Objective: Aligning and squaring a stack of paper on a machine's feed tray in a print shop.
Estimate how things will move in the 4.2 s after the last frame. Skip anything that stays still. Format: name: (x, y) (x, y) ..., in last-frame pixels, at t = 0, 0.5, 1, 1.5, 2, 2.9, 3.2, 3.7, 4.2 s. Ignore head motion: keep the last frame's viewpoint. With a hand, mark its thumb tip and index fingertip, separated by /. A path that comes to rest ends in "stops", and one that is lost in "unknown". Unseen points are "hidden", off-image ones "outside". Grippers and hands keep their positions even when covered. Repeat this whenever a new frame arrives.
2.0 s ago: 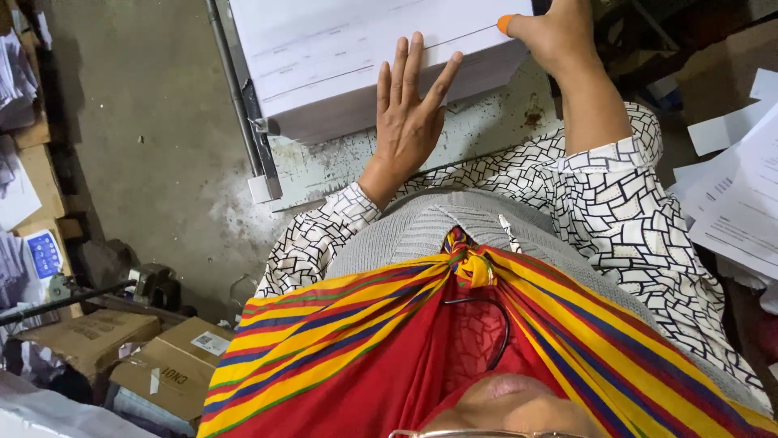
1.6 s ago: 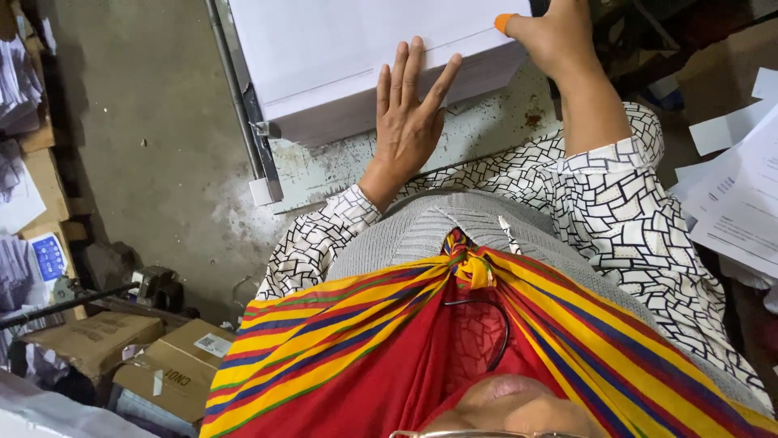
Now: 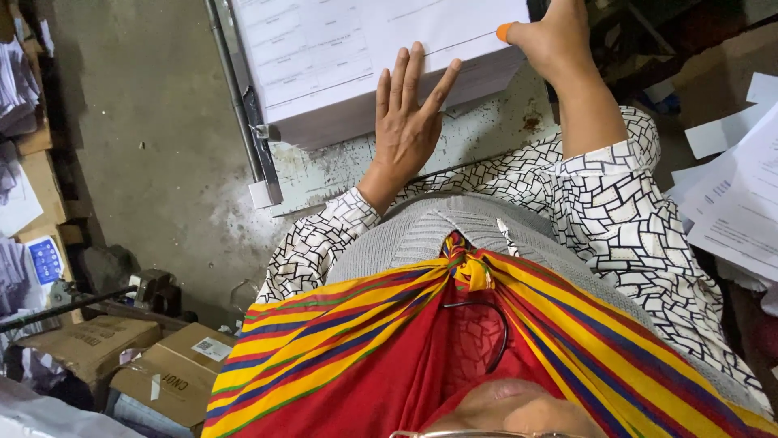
stack of printed white paper: (373, 49) (372, 48) (376, 51) (379, 47) (373, 38) (367, 23) (367, 22) (365, 20) outside
left hand: (427, 99)/(454, 65) (428, 103)/(453, 65) (422, 100)/(452, 65) (410, 105)/(439, 65) (405, 65)/(388, 18) (417, 79)/(405, 17) (416, 82)/(407, 18) (416, 85)/(410, 22) (362, 73)/(351, 68)
right hand: (503, 28)/outside (501, 30)/outside (498, 27)/outside (476, 34)/(477, 2) (454, 89)/(431, 61) (445, 91)/(430, 59) (444, 90)/(430, 58) (424, 48)/(439, 56) (424, 34)/(449, 50)

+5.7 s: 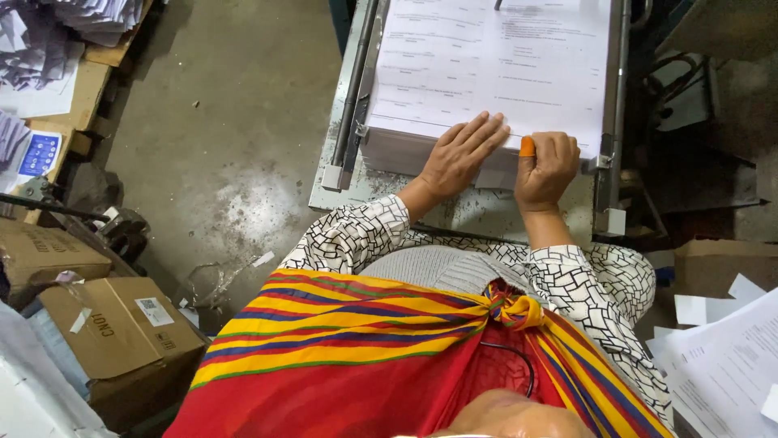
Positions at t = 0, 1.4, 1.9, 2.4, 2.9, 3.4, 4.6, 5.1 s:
right hand: (526, 137)/(529, 144) (524, 143)/(525, 140) (525, 143)/(525, 140) (525, 144)/(525, 140) (524, 145)/(526, 140) (518, 150)/(527, 142) stops

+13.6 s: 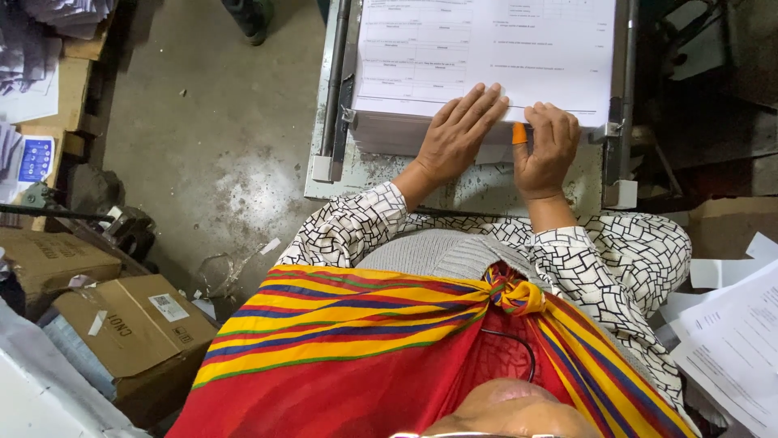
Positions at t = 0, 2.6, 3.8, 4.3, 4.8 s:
stack of printed white paper: (484, 61) (518, 10) outside outside outside
right hand: (516, 125)/(524, 113) (516, 132)/(537, 113) (495, 123)/(502, 110) (496, 122)/(503, 107) (498, 124)/(501, 115)

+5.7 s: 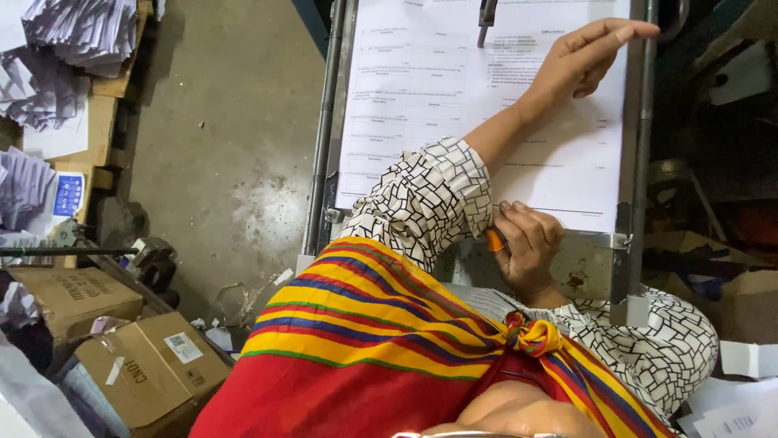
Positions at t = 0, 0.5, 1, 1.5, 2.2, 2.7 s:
left hand: (624, 35)/(654, 33) (620, 49)/(645, 34) (603, 71)/(629, 45) (597, 77)/(635, 55) (588, 78)/(638, 52) (587, 81)/(639, 52)

